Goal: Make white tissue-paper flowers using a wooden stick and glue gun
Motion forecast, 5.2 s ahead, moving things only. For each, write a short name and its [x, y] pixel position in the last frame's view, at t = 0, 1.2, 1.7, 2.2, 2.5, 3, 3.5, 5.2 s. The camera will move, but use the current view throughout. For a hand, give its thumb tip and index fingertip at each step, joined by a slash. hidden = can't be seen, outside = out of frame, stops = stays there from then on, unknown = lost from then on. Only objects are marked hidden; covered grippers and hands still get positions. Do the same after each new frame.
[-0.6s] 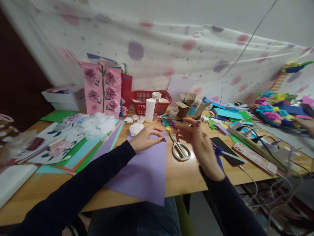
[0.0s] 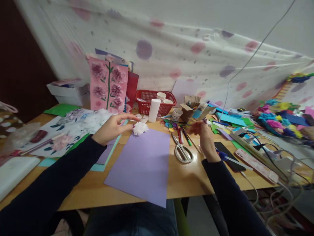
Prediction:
left hand: [134, 126]/[139, 120] [171, 122]/[179, 131] unknown
right hand: [206, 120]/[192, 127] [178, 134]/[171, 128] unknown

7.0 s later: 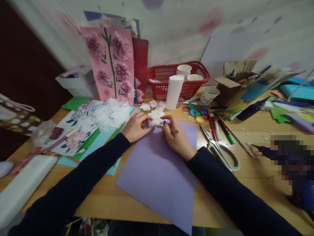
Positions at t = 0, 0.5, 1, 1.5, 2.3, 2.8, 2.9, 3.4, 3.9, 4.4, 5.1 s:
flat wooden stick: [167, 128] [163, 123] [170, 123] [181, 121] [182, 120] [182, 121] [181, 122] [168, 131] [165, 130] [161, 130] [174, 127]
small white tissue piece: hidden hidden hidden hidden hidden [117, 121] [124, 120] [153, 123] hidden hidden hidden
left hand: [152, 128]/[152, 121] [154, 135]/[151, 112] [154, 135]/[147, 108] [111, 105]/[110, 110] [119, 119]/[114, 120] [120, 115]/[119, 115] [127, 119]/[127, 118] [151, 130]/[151, 129] [151, 137]/[146, 118] [152, 140]/[144, 111] [124, 114]/[123, 113]
right hand: [164, 124]/[161, 120] [161, 121]/[157, 114] [168, 119]/[165, 112] [182, 115]/[181, 111] [182, 115]/[180, 112] [182, 115]/[180, 112] [181, 116]/[180, 113] [167, 127]/[163, 124] [163, 126]/[160, 124] [159, 127]/[156, 121] [173, 124]/[171, 118]

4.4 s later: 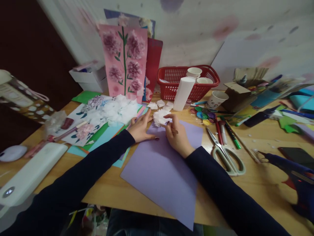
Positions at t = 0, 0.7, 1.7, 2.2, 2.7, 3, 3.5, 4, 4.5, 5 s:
flat wooden stick: [169, 128] [182, 127] [185, 133] [175, 131] [172, 130] [170, 130] [180, 129] [178, 130] [171, 133] [164, 133]
small white tissue piece: hidden [132, 112] [157, 130] [161, 122] hidden hidden hidden hidden hidden hidden
left hand: [159, 138]/[153, 109] [134, 110]/[133, 109] [159, 131]/[157, 130] [159, 128]/[159, 121] [158, 139]/[153, 113] [158, 140]/[152, 110] [158, 140]/[152, 111] [140, 120]/[135, 118] [157, 144]/[149, 143] [153, 141]/[158, 136]
right hand: [167, 125]/[165, 120] [181, 123]/[180, 118] [184, 127]/[181, 123] [174, 127]/[171, 123] [170, 127]/[167, 123] [168, 126]/[165, 123] [180, 126]/[177, 121] [177, 125]/[175, 121] [171, 129]/[167, 126] [163, 129]/[159, 124]

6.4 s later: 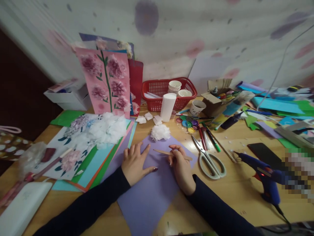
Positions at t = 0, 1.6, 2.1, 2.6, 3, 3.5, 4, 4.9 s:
blue hot glue gun: [262, 174] [262, 174] [267, 173] [263, 171] [194, 167] [177, 160] [173, 159] [173, 160]
flat wooden stick: [172, 155] hidden hidden hidden hidden [185, 176] [181, 174] [181, 176]
white tissue-paper flower: [160, 132] [167, 138] [163, 139] [168, 141] [164, 144] [164, 143] stops
left hand: [155, 166]/[149, 146] [165, 143]/[162, 134] [157, 154]/[147, 130] [171, 148]/[175, 138] [173, 140]/[173, 138] [171, 139]/[173, 138] stops

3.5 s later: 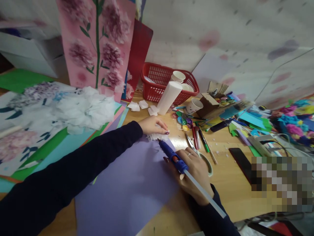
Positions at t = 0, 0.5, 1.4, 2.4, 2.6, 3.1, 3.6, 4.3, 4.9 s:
blue hot glue gun: [174, 158] [170, 156] [167, 157] [170, 156] [172, 158] [173, 158] [167, 156] [169, 158] [173, 158]
flat wooden stick: [181, 176] [176, 173] [173, 175] [175, 173] [176, 176] [178, 176] [171, 174] [173, 176] [177, 176]
right hand: [170, 159]/[175, 164] [167, 157]/[172, 162] [168, 163]/[170, 164] [168, 161]/[172, 160] [170, 163]/[175, 162] [173, 163]/[175, 163] [166, 161]/[170, 161] [167, 163]/[172, 163] [171, 163]/[175, 163]

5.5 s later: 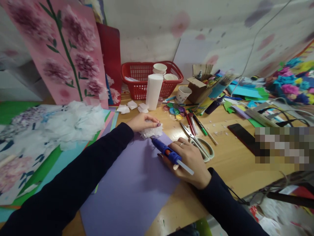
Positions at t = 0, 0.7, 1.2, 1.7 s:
blue hot glue gun: [167, 151] [169, 148] [170, 147] [176, 148]
flat wooden stick: [175, 167] [176, 163] [176, 162] [188, 163]
right hand: [165, 155]/[170, 156] [167, 153]/[173, 154] [165, 151]/[172, 152] [172, 151]/[177, 157]

